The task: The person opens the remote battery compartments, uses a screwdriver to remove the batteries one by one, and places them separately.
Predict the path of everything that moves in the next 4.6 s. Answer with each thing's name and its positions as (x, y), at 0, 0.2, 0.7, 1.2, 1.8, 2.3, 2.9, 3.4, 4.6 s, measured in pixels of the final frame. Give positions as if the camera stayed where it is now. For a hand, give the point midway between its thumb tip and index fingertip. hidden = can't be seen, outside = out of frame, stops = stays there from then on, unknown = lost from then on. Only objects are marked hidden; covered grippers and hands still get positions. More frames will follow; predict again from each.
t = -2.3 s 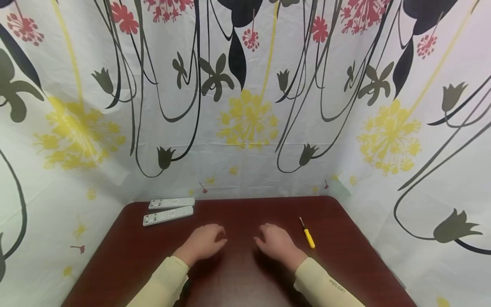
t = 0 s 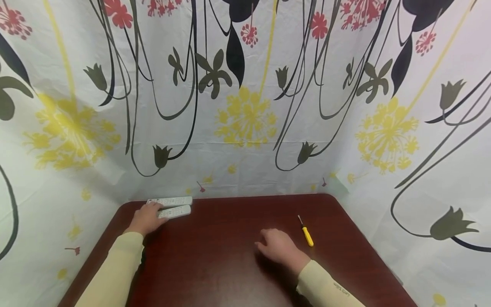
white remote control: (166, 214) (166, 214) (167, 214) (168, 215) (171, 217) (182, 219) (205, 223) (218, 226) (230, 230)
left hand: (168, 214) (168, 214) (167, 215) (170, 217) (174, 220) (185, 222) (208, 225) (221, 229) (237, 233)
right hand: (263, 242) (263, 242) (264, 243) (264, 243) (264, 244) (262, 243) (258, 236) (252, 230) (239, 231)

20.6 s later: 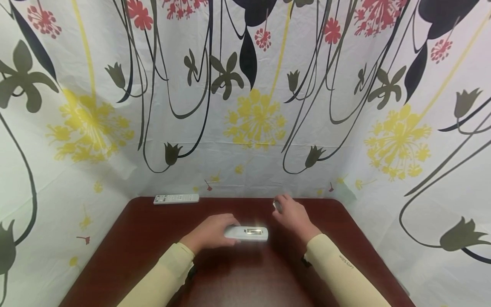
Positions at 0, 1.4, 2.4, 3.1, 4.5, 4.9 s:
white battery cover: (277, 205) (295, 196) (297, 202) hidden (299, 205) (299, 205)
right hand: (280, 207) (300, 198) (303, 207) (294, 203) (251, 232) (251, 233)

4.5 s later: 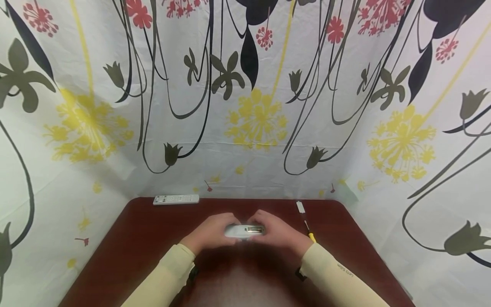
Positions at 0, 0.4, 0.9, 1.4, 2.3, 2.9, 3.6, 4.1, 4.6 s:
white remote control: (244, 231) (245, 231) (244, 231) (245, 230) (245, 222) stops
left hand: (246, 235) (247, 234) (247, 233) (247, 232) (246, 224) stops
right hand: (252, 234) (252, 236) (252, 235) (253, 234) (254, 224) stops

